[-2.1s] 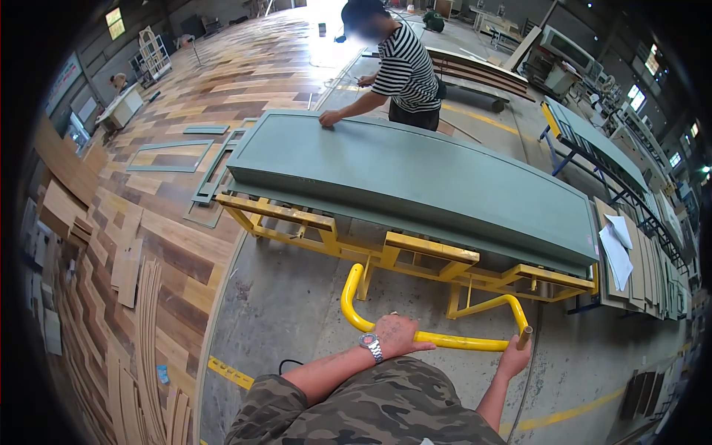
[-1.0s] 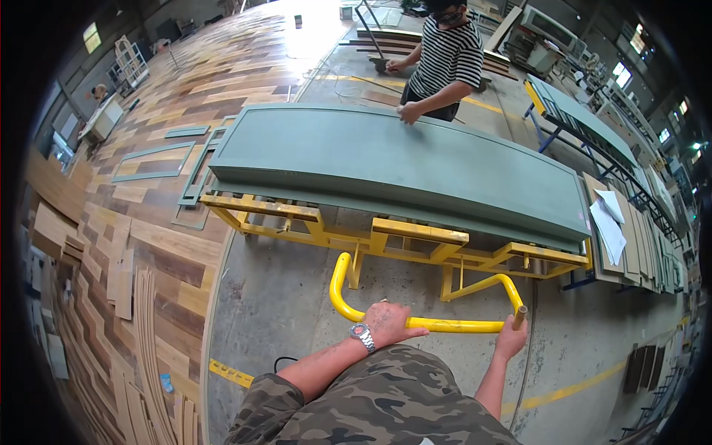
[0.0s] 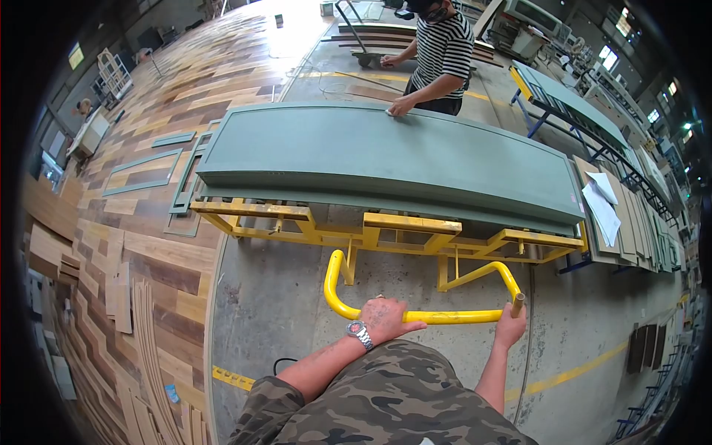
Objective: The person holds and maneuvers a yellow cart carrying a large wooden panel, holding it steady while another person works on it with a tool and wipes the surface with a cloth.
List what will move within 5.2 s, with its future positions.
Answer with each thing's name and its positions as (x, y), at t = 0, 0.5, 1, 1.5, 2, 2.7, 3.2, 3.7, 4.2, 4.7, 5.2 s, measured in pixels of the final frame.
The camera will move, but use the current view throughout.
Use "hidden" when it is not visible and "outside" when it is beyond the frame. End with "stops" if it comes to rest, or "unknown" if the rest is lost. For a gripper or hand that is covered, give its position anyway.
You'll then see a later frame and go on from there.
yellow metal cart: (392, 238) (397, 238) (403, 238) (405, 238) (405, 237) (394, 237) (398, 238) (405, 238) (409, 239) (403, 238) (400, 239)

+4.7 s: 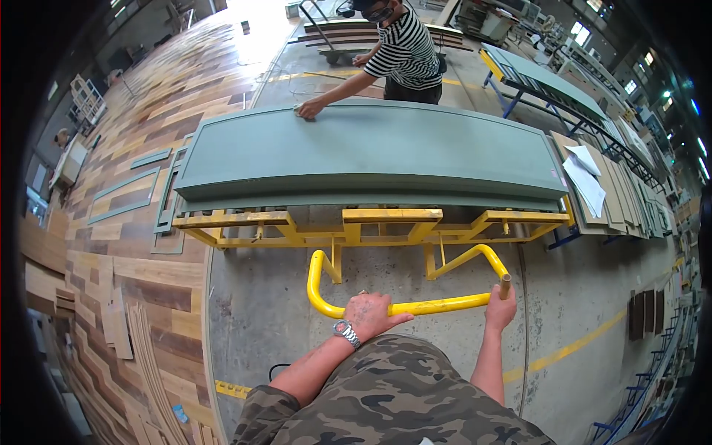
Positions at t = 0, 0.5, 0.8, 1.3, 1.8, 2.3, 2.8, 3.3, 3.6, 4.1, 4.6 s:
yellow metal cart: (380, 231) (378, 233) (385, 230) (398, 232) (416, 235) stops

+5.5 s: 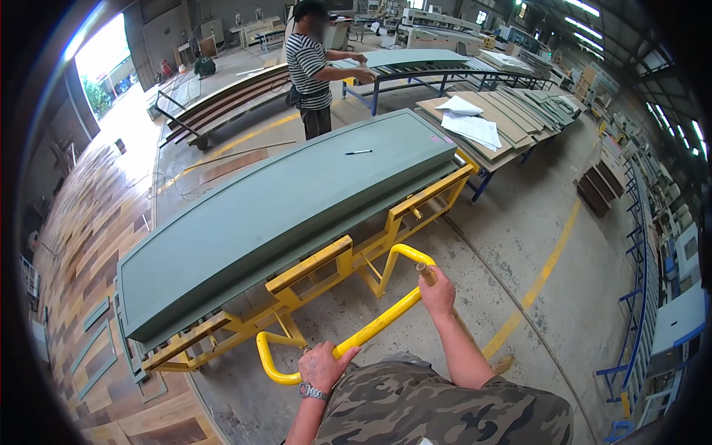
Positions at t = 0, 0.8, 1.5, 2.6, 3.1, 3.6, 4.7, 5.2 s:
yellow metal cart: (318, 278) (318, 279) (319, 280) (319, 279) (319, 279) (319, 279) (297, 292) (282, 315)

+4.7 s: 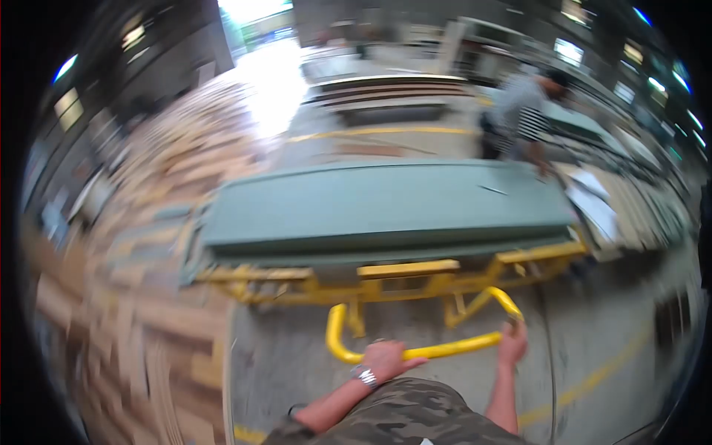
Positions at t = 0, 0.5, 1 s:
yellow metal cart: (398, 287) (374, 300) (411, 289)

